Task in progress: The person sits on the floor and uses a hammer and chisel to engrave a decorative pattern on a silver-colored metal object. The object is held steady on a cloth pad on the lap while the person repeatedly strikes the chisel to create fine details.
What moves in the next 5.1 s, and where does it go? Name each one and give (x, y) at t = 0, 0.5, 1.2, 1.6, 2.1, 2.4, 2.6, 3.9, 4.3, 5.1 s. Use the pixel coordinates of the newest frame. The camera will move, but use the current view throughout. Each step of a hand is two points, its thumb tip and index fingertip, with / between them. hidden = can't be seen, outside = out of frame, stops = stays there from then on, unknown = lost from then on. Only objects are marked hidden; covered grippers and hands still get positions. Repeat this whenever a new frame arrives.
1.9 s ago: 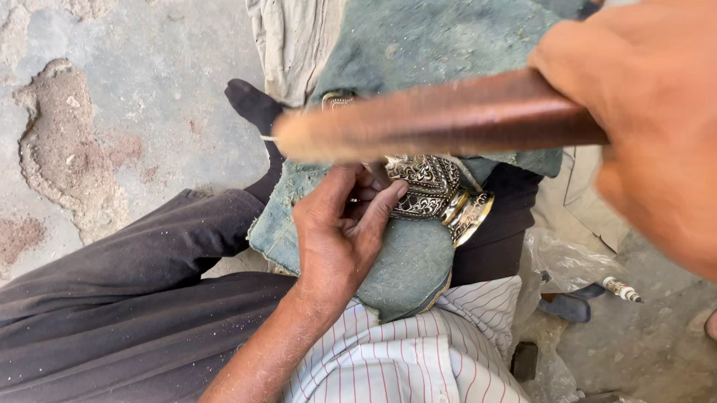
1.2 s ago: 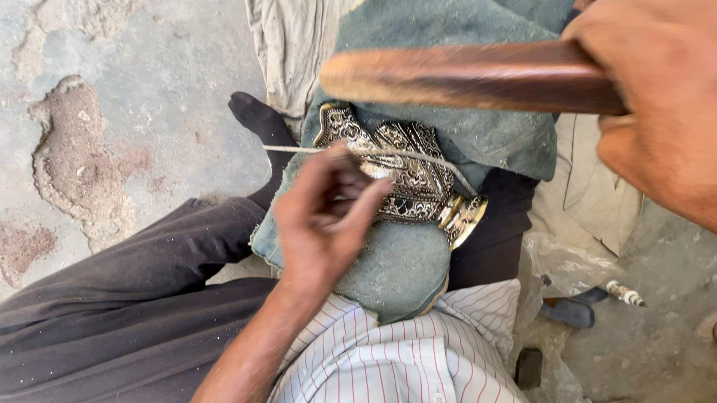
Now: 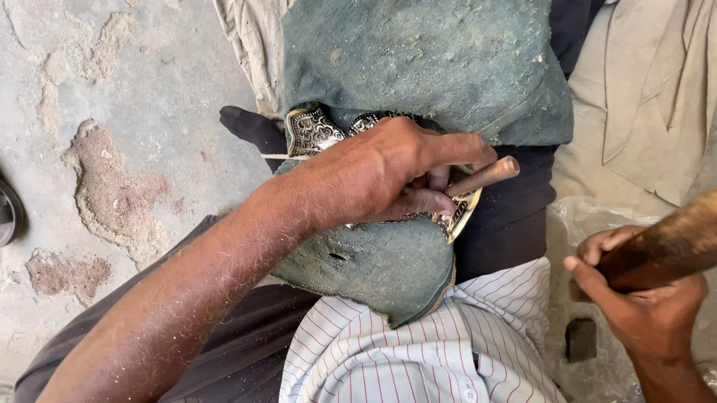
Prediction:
wooden mallet stick: (661, 253) (666, 251) (637, 245) (602, 214) (681, 276) (696, 252) (702, 245) (702, 274) (666, 246) (636, 237)
brown metal chisel: (479, 179) (482, 217) (486, 191) (398, 148) (466, 167) (477, 191) (475, 193) (485, 205) (490, 207) (385, 98)
left hand: (454, 212)/(499, 166) (458, 229)/(510, 201) (470, 201)/(519, 171) (404, 184)/(404, 134) (456, 198)/(456, 162) (459, 214)/(501, 173) (453, 213)/(488, 171) (454, 222)/(496, 186) (458, 217)/(504, 185) (403, 155)/(398, 88)
right hand: (571, 264)/(593, 248) (593, 261)/(617, 260) (557, 266)/(571, 271) (574, 234)/(577, 220) (604, 274)/(644, 248) (613, 285)/(629, 280) (618, 291)/(629, 284) (598, 286)/(625, 281) (617, 297)/(636, 290) (602, 245)/(609, 228)

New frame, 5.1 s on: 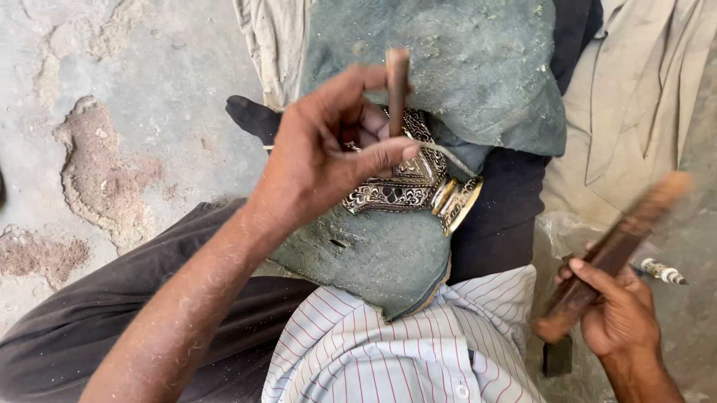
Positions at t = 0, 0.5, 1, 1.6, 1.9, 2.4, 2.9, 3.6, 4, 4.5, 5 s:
wooden mallet stick: (613, 255) (672, 232) (472, 26) (483, 47) (460, 77) (481, 42) (590, 55) (571, 68) (631, 65) (566, 70) (513, 108)
brown metal chisel: (397, 95) (376, 141) (373, 139) (384, 139) (387, 139) (393, 139) (402, 138) (412, 140) (408, 140) (415, 144) (422, 147)
left hand: (409, 151)/(409, 87) (402, 168)/(374, 133) (398, 165)/(365, 115) (403, 167)/(377, 115) (406, 167)/(381, 118) (408, 173)/(391, 113) (412, 175)/(400, 114) (417, 176)/(407, 115) (421, 181)/(413, 115) (418, 184)/(415, 117) (424, 183)/(427, 119)
right hand: (581, 261)/(588, 246) (623, 229)/(641, 202) (644, 104)/(620, 68) (634, 105)/(560, 58) (598, 91)/(549, 44) (624, 111)/(559, 76) (610, 100)/(575, 42) (590, 125)/(561, 85) (589, 131)/(572, 87) (603, 160)/(591, 115) (596, 182)/(586, 133)

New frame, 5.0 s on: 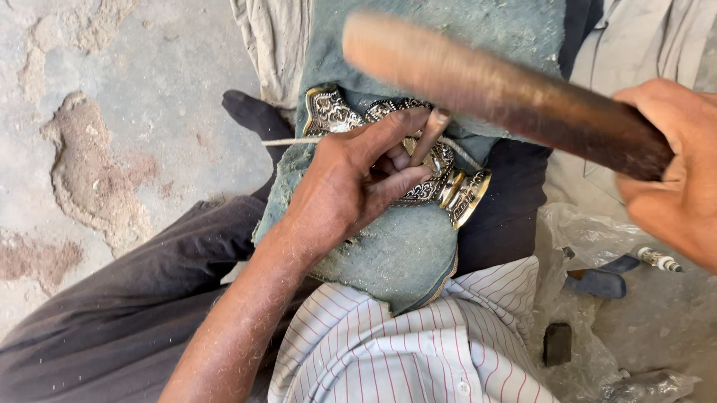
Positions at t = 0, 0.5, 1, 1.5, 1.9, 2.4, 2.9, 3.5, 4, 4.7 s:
wooden mallet stick: (515, 98) (570, 76) (673, 87) (587, 94) (676, 91) (705, 89) (611, 62) (672, 93) (679, 109) (637, 168)
brown metal chisel: (428, 139) (438, 143) (449, 148) (456, 152) (459, 154) (446, 135) (446, 144) (459, 149) (469, 156) (460, 170)
left hand: (429, 175)/(433, 111) (434, 181)/(447, 116) (438, 184)/(455, 123) (439, 188)/(465, 129) (442, 185)/(475, 125) (437, 172)/(450, 116) (435, 180)/(460, 122) (438, 185)/(479, 119) (438, 194)/(485, 135) (437, 201)/(486, 154)
right hand: (599, 172)/(590, 123) (599, 156)/(613, 114) (611, 183)/(630, 140) (597, 176)/(611, 147) (604, 190)/(620, 171) (607, 172)/(629, 170) (589, 197)/(598, 161) (600, 211)/(616, 196) (566, 209)/(579, 177) (562, 234)/(577, 220)

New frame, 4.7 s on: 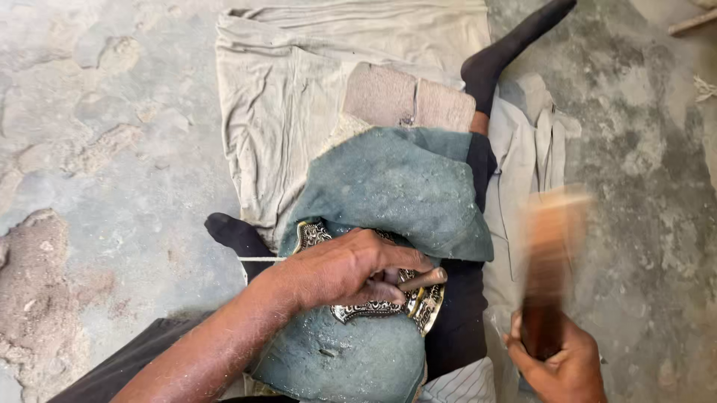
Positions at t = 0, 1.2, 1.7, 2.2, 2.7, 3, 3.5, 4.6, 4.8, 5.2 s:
wooden mallet stick: (549, 274) (531, 331) (580, 259) (425, 211) (468, 215) (502, 258) (509, 221) (565, 262) (490, 305) hidden
brown metal chisel: (420, 281) (431, 296) (377, 243) (363, 254) (406, 251) (407, 260) (392, 251) (239, 247) (220, 318) (271, 251)
white cord: (263, 259) (263, 259) (263, 259) (263, 259) (263, 259) (263, 259) (263, 259) (263, 259) (263, 259) (348, 234)
left hand: (405, 310)/(439, 267) (406, 317)/(449, 285) (386, 278)/(373, 245) (378, 279)/(359, 253) (401, 281)/(407, 230) (401, 290)/(408, 241) (394, 285)/(385, 252) (279, 265)/(258, 249) (247, 321)/(229, 305) (281, 250)/(281, 245)
right hand: (509, 335)/(518, 321) (532, 385)/(545, 369) (531, 279)/(547, 276) (504, 222)/(490, 204) (548, 275)/(531, 249) (534, 295)/(537, 274) (539, 273)/(542, 250) (524, 297)/(534, 282) (483, 332)/(483, 308) (476, 300)/(481, 279)

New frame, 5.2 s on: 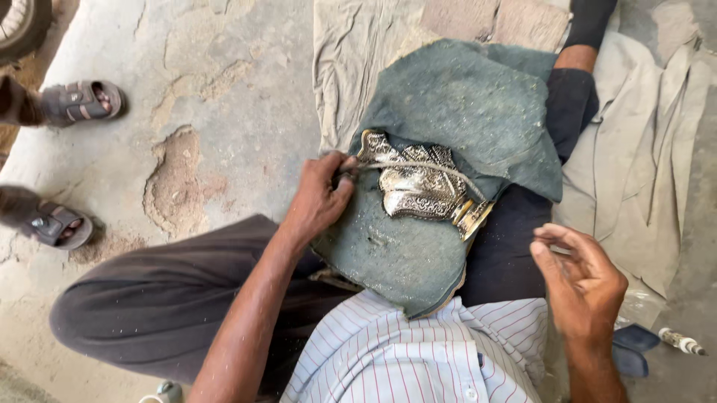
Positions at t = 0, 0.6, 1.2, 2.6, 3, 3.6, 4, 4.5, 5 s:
wooden mallet stick: hidden hidden (568, 240) (568, 240) (568, 240) (568, 240) (568, 240) (558, 243) (643, 283)
brown metal chisel: (342, 171) (338, 177) (400, 193) (414, 84) (463, 69) (374, 111) (330, 132) (492, 140) (495, 183)
engraved silver vase: (420, 182) (423, 185) (511, 268) (523, 167) (544, 151) (412, 185) (411, 189) (436, 190) (436, 190)
white cord: (412, 165) (411, 167) (449, 81) stops
small black chisel: hidden hidden hidden hidden hidden (544, 258) (533, 256) (543, 244) (543, 244)
left hand: (350, 171)/(351, 168) (364, 186)/(348, 161) (436, 199)/(427, 158) (487, 95)/(451, 109) (517, 86)/(482, 103) (376, 136)/(372, 132) (360, 145)/(351, 121) (474, 167)/(470, 159) (479, 193)/(500, 180)
right hand: (537, 245)/(547, 225) (456, 235)/(496, 201) (540, 337)/(600, 320) unknown

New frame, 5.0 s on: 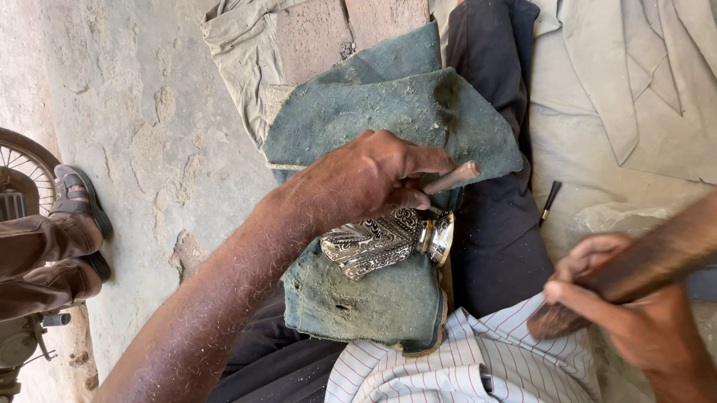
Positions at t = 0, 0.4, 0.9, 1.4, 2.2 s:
wooden mallet stick: (639, 266) (597, 247) (633, 248) (626, 199) (609, 106)
brown metal chisel: (449, 180) (449, 179) (451, 194) (427, 156) (421, 155)
left hand: (435, 200)/(454, 173) (428, 212)/(455, 175) (427, 214)/(452, 190) (418, 184)/(429, 153) (412, 185)/(424, 158)
right hand: (564, 284)/(577, 267) (539, 297)/(555, 275) (548, 288)/(561, 278) (568, 263)/(587, 235) (603, 208)/(616, 168)

